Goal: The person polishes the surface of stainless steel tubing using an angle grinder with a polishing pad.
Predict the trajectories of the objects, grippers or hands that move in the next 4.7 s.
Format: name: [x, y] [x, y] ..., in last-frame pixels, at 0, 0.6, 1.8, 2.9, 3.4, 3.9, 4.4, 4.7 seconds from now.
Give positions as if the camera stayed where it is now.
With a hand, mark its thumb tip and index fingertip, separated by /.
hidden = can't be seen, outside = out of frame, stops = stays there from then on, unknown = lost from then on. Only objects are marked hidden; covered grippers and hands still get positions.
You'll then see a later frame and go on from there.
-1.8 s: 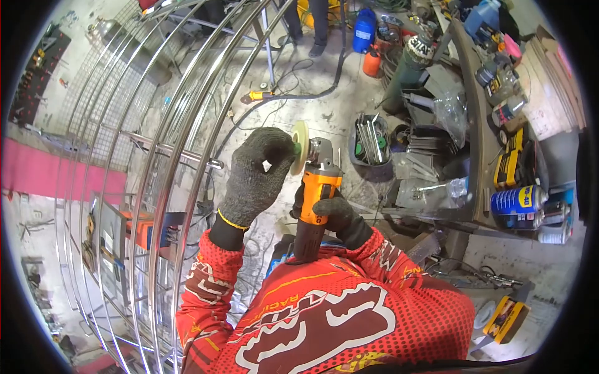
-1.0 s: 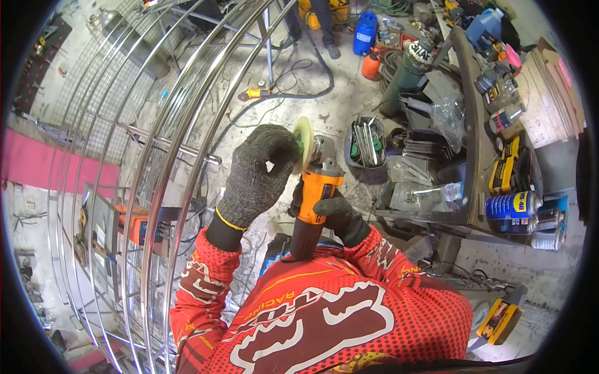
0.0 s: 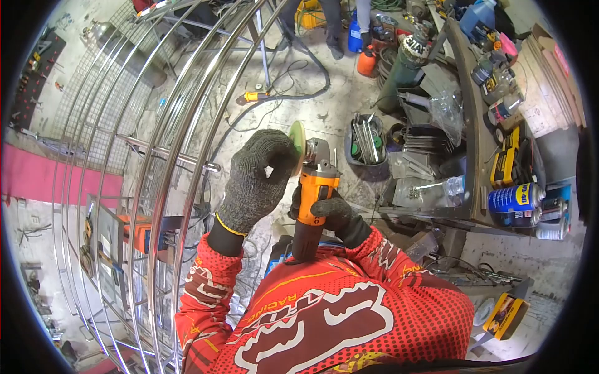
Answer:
orange angle grinder with green polishing pad: [317, 187] [315, 184] [308, 186] [300, 184] [261, 219] [222, 221] [211, 172] [221, 137]
small green polishing compound block: [295, 148] hidden hidden [244, 196] [240, 282] hidden hidden hidden
left hand: [288, 162]/[293, 148] [283, 153]/[285, 144] [267, 155]/[273, 147] [245, 198]/[244, 196] [227, 277]/[231, 269] [221, 272]/[234, 231] [213, 190]/[242, 171] [224, 151]/[249, 144]
right hand: [317, 209]/[299, 187] [308, 204]/[301, 180] [289, 207]/[307, 173] [287, 205]/[287, 183] [252, 242]/[250, 217] [220, 245]/[213, 208] [216, 188]/[207, 156] [222, 152]/[219, 121]

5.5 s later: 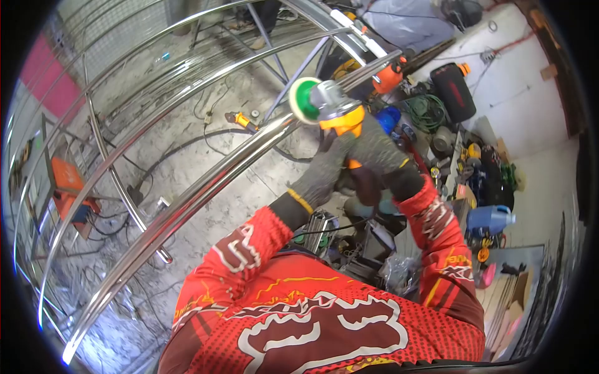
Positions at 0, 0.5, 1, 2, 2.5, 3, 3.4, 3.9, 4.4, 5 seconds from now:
orange angle grinder with green polishing pad: [345, 122] [326, 98] [223, 177] [234, 208] [147, 234] [292, 170] [332, 169] [281, 189] [182, 234] [247, 190]
left hand: [346, 131]/[353, 144] [335, 104]/[360, 116] [227, 198]/[277, 185] [244, 230]/[261, 205] [186, 268]/[222, 248] [323, 208]/[314, 187] [342, 203]/[341, 178] [307, 212]/[300, 196] [225, 249]/[229, 238] [277, 218]/[276, 209]
right hand: [334, 136]/[331, 118] [326, 113]/[317, 109] [234, 212]/[211, 189] [236, 237]/[212, 211] [165, 261]/[150, 227] [281, 187]/[289, 155] [321, 175]/[328, 152] [277, 204]/[285, 175] [203, 249]/[194, 222] [259, 212]/[262, 178]

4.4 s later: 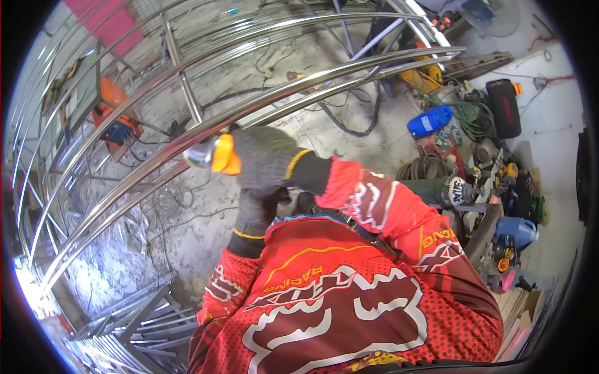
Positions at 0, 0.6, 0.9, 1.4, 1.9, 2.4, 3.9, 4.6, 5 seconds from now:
orange angle grinder with green polishing pad: [226, 156] [304, 130] [349, 120] [366, 117] [368, 109] [361, 115] [370, 138] [359, 136] [376, 117]
left hand: [266, 182]/[272, 172] [325, 167]/[326, 158] [362, 157]/[361, 152] [374, 157]/[371, 151] [382, 148]/[380, 145] [374, 156]/[373, 153] [369, 165]/[362, 154] [360, 176]/[359, 168] [390, 159]/[384, 154]
right hand: [244, 175]/[242, 147] [311, 153]/[321, 122] [348, 136]/[361, 115] [364, 130]/[371, 111] [367, 129]/[373, 108] [365, 134]/[372, 113] [361, 144]/[372, 131] [358, 145]/[368, 120] [372, 136]/[377, 108]

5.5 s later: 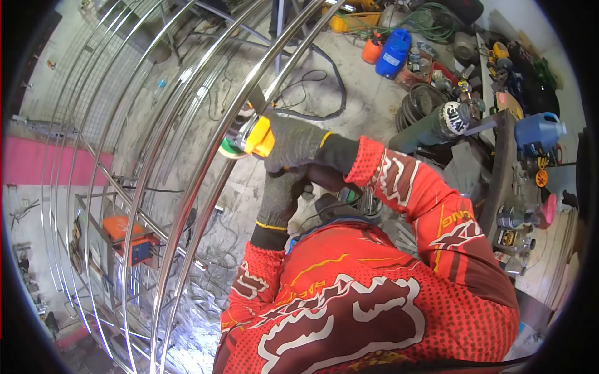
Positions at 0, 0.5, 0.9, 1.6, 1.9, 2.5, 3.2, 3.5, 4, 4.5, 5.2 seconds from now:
orange angle grinder with green polishing pad: [260, 137] [310, 175] [331, 198] [293, 236] [298, 234] [306, 228] [322, 147] [301, 150] [306, 143] [311, 146] [311, 148]
small green polishing compound block: hidden hidden [250, 229] [231, 221] [243, 215] [250, 208] hidden hidden hidden hidden hidden
left hand: [301, 167]/[303, 162] [289, 219]/[292, 203] [256, 239]/[245, 212] [231, 226]/[224, 213] [243, 221]/[238, 207] [250, 212]/[245, 197] [283, 169]/[292, 172] [305, 167]/[299, 161] [303, 160]/[297, 156] [310, 155]/[314, 169] [314, 156]/[316, 168]
right hand: [273, 166]/[266, 131] [305, 197]/[296, 161] [319, 216]/[320, 181] [287, 257]/[282, 219] [292, 257]/[288, 217] [298, 250]/[296, 212] [308, 165]/[318, 134] [294, 161]/[307, 135] [299, 156]/[309, 124] [309, 163]/[320, 134] [312, 168]/[323, 141]

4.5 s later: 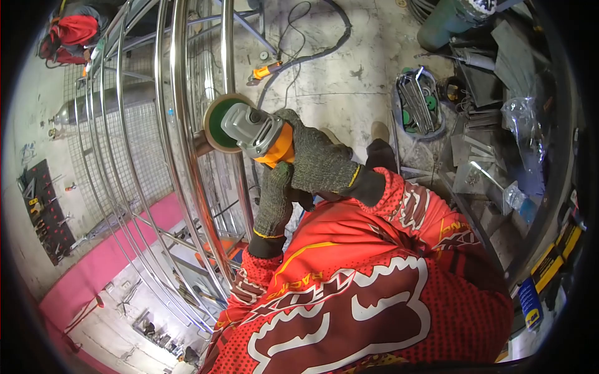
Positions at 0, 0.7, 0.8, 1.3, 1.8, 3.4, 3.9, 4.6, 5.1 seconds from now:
orange angle grinder with green polishing pad: [276, 146] [277, 149] [279, 152] [284, 143] [273, 150] [276, 147] [268, 156] [271, 159] [281, 134]
left hand: [275, 164]/[301, 163] [277, 167]/[302, 162] [276, 170]/[302, 165] [280, 156]/[305, 150] [272, 167]/[301, 163] [281, 163]/[300, 156] [269, 174]/[288, 159] [265, 172]/[287, 157] [286, 149]/[302, 135]
right hand: [280, 172]/[280, 124] [290, 172]/[292, 126] [286, 170]/[287, 125] [289, 164]/[293, 119] [277, 170]/[277, 118] unknown

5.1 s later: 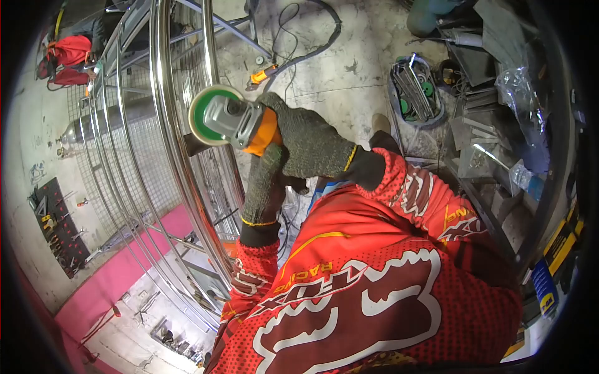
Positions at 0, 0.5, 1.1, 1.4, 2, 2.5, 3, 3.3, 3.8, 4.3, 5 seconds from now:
orange angle grinder with green polishing pad: [263, 132] [257, 146] [264, 130] [264, 134] [263, 125] [263, 132] [271, 142] [271, 135] [266, 142] [269, 189] [292, 135]
left hand: [268, 145]/[286, 130] [262, 159]/[278, 139] [264, 141]/[291, 125] [267, 147]/[296, 130] [266, 137]/[293, 121] [262, 142]/[291, 128] [272, 152]/[299, 140] [274, 147]/[296, 135] [272, 155]/[290, 142] [280, 202]/[288, 173] [346, 193]/[337, 186]
right hand: [274, 159]/[265, 104] [276, 171]/[261, 119] [278, 152]/[275, 108] [280, 154]/[277, 107] [280, 145]/[279, 100] [278, 152]/[275, 109] [281, 161]/[282, 125] [282, 156]/[282, 116] [278, 161]/[270, 119] [284, 207]/[266, 167] [287, 170]/[277, 129]

